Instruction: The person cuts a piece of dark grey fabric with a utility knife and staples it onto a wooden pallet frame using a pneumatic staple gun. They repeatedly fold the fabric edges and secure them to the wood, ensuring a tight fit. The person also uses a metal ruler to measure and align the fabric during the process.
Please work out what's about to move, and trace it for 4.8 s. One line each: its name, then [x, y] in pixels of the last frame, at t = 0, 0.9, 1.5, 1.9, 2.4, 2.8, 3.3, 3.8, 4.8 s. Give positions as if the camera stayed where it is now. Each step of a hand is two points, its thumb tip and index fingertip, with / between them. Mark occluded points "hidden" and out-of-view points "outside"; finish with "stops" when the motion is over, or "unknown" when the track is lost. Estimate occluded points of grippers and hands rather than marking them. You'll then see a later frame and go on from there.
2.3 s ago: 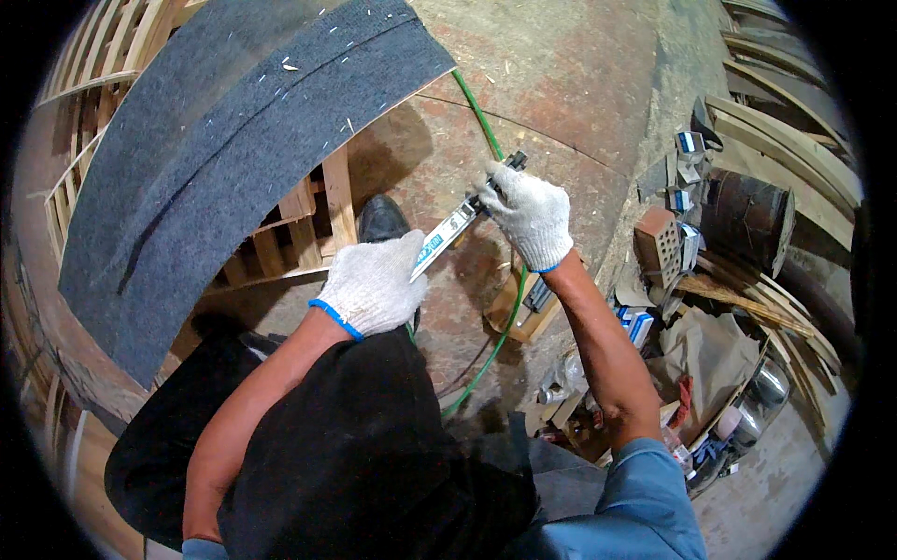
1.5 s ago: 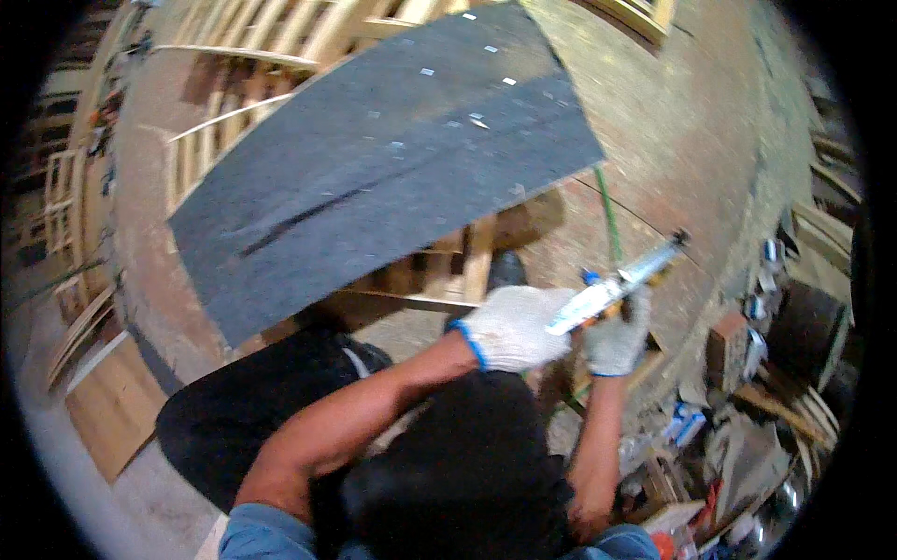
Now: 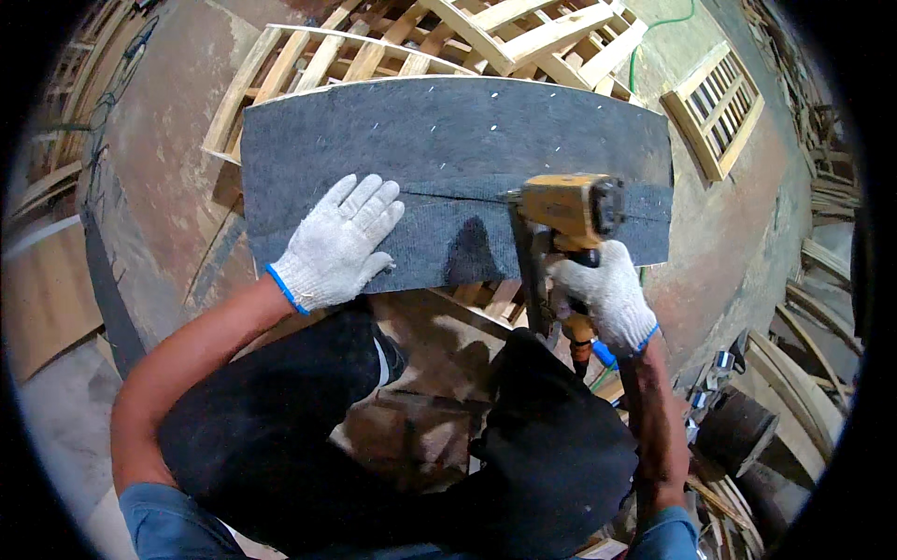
yellow pneumatic staple gun: [563, 238] [607, 249] [594, 226] [596, 234] [614, 234] [606, 252] [606, 228] [612, 228] [582, 216]
left hand: [381, 262]/[396, 210] [501, 260]/[519, 210] [484, 243]/[500, 203] [516, 215]/[525, 189] [519, 216]/[525, 188] [534, 189]/[507, 180] [521, 184]/[509, 164] [508, 184]/[483, 177] [486, 185]/[454, 178]
right hand: [549, 267]/[552, 275] [590, 263]/[588, 257] [572, 245]/[570, 246] [578, 249]/[576, 249] [595, 245]/[594, 243] [588, 260]/[588, 260] [599, 235]/[594, 247] [600, 243]/[597, 247] [573, 231]/[573, 234]

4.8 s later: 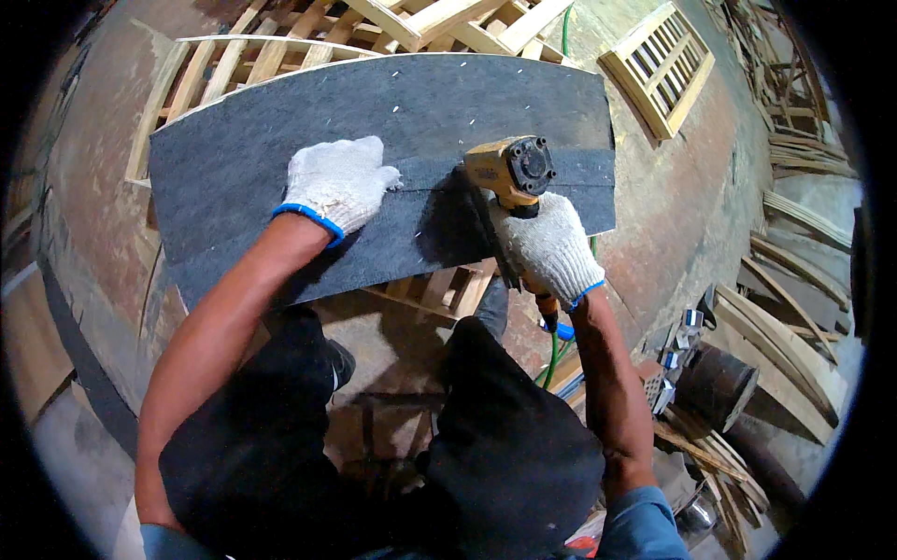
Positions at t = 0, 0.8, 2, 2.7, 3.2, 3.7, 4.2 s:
yellow pneumatic staple gun: [507, 193] [474, 185] [375, 204] [355, 218] [293, 212] [278, 214] [425, 248]
left hand: [397, 174]/[364, 171] [388, 173]/[360, 171] [309, 197]/[286, 204] [283, 199]/[265, 208] [281, 197]/[269, 206] [281, 198]/[269, 206] [222, 196]/[219, 205]
right hand: [498, 211]/[501, 214] [462, 211]/[468, 214] [402, 223]/[413, 219] [385, 234]/[398, 228] [335, 234]/[353, 223] [326, 230]/[343, 223] [461, 255]/[474, 248]

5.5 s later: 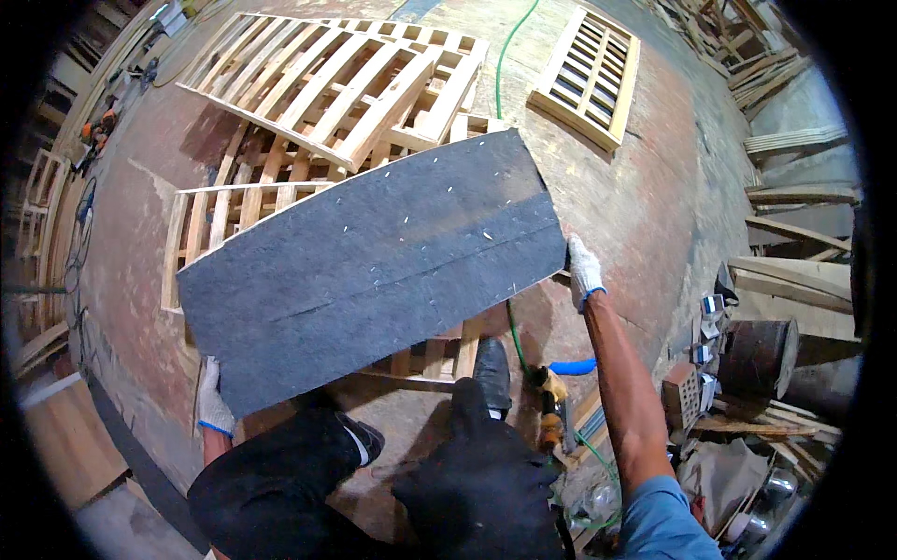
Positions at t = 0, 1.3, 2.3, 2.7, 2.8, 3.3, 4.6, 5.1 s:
fabric-covered wooden frame: [381, 266] [582, 413] [606, 77] stops
curved slatted wooden frame: [308, 81] [308, 81] [308, 81] [308, 81] [308, 81] [306, 84] [373, 191] [364, 201]
right hand: [569, 234]/[552, 247] [681, 309]/[652, 289] [537, 418]/[518, 425] [544, 319]/[517, 328] [524, 290]/[495, 304] [387, 131]/[385, 147] [509, 327]/[504, 340] [539, 292]/[518, 285]

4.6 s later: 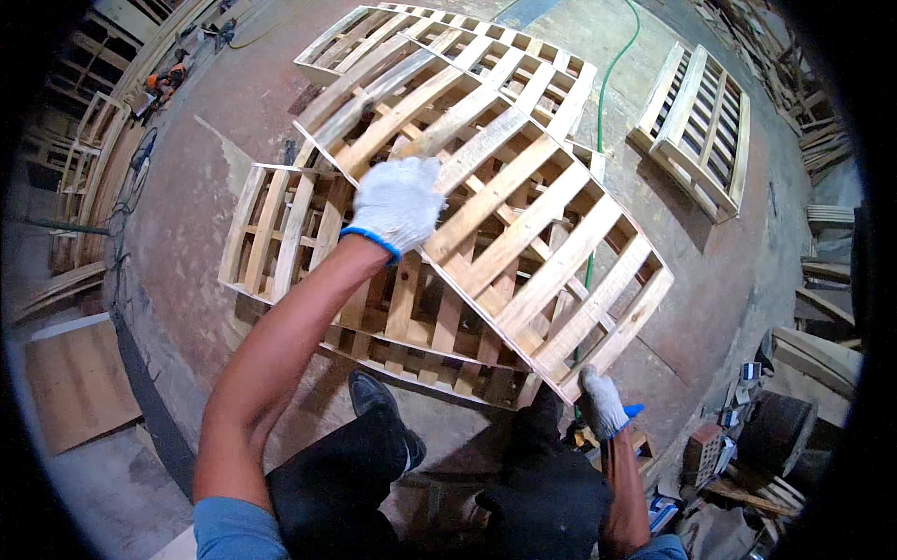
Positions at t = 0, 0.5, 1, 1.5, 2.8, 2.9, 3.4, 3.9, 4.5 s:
curved slatted wooden frame: [484, 210] [472, 217] [474, 208] [438, 233] [354, 261] stops
large dark grey fabric sheet: hidden hidden hidden hidden outside outside [333, 558] outside outside
left hand: [434, 200]/[423, 171] [454, 183]/[439, 165] [473, 199]/[462, 174] [423, 245]/[406, 203] [356, 536]/[355, 533] [362, 542]/[362, 540] [376, 523]/[371, 527] [340, 554]/[335, 553] outside
right hand: [577, 366]/[567, 377] [615, 340]/[595, 328] [619, 340]/[605, 330] [618, 350]/[602, 342] [613, 390]/[603, 387] [607, 400]/[599, 396] [604, 420]/[595, 413] unknown

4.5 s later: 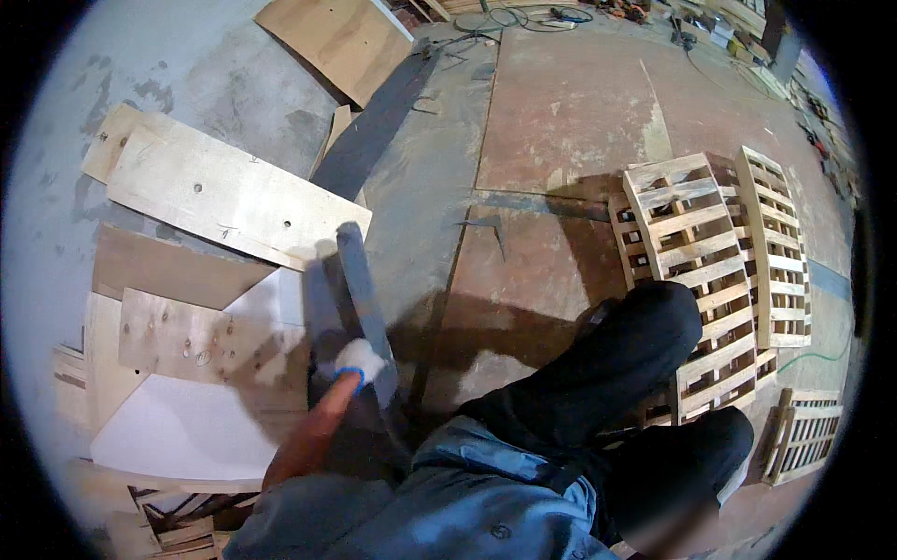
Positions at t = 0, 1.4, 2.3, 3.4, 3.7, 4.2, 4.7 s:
large dark grey fabric sheet: [350, 329] [706, 167] [673, 241] [720, 284] [682, 286] [686, 298] [718, 290]
left hand: [383, 365]/[370, 360] [676, 245]/[680, 243] [606, 241]/[589, 224] [613, 336]/[644, 340] [600, 387]/[627, 396] [593, 391]/[621, 391] [587, 390]/[619, 389]

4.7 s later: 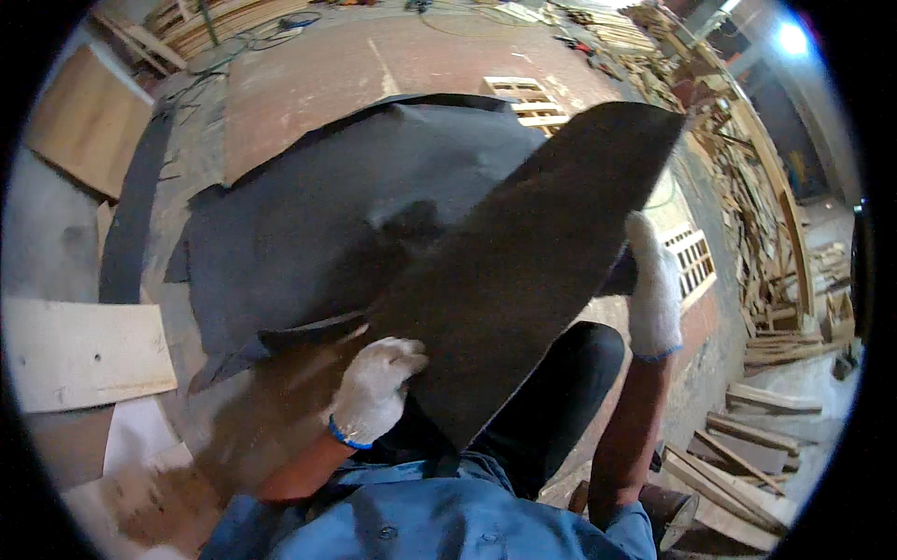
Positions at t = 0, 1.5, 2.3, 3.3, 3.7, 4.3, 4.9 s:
large dark grey fabric sheet: [435, 238] [357, 221] [395, 211] [452, 90] [546, 134] [489, 193] [473, 193]
left hand: [396, 378]/[423, 362] [399, 275]/[386, 266] [334, 204]/[340, 191] unknown
right hand: [638, 214]/[606, 239] [588, 257]/[580, 269] [586, 249]/[578, 258] [681, 221]/[678, 205] [607, 291]/[591, 300] [572, 293]/[561, 305] [530, 358]/[531, 358]

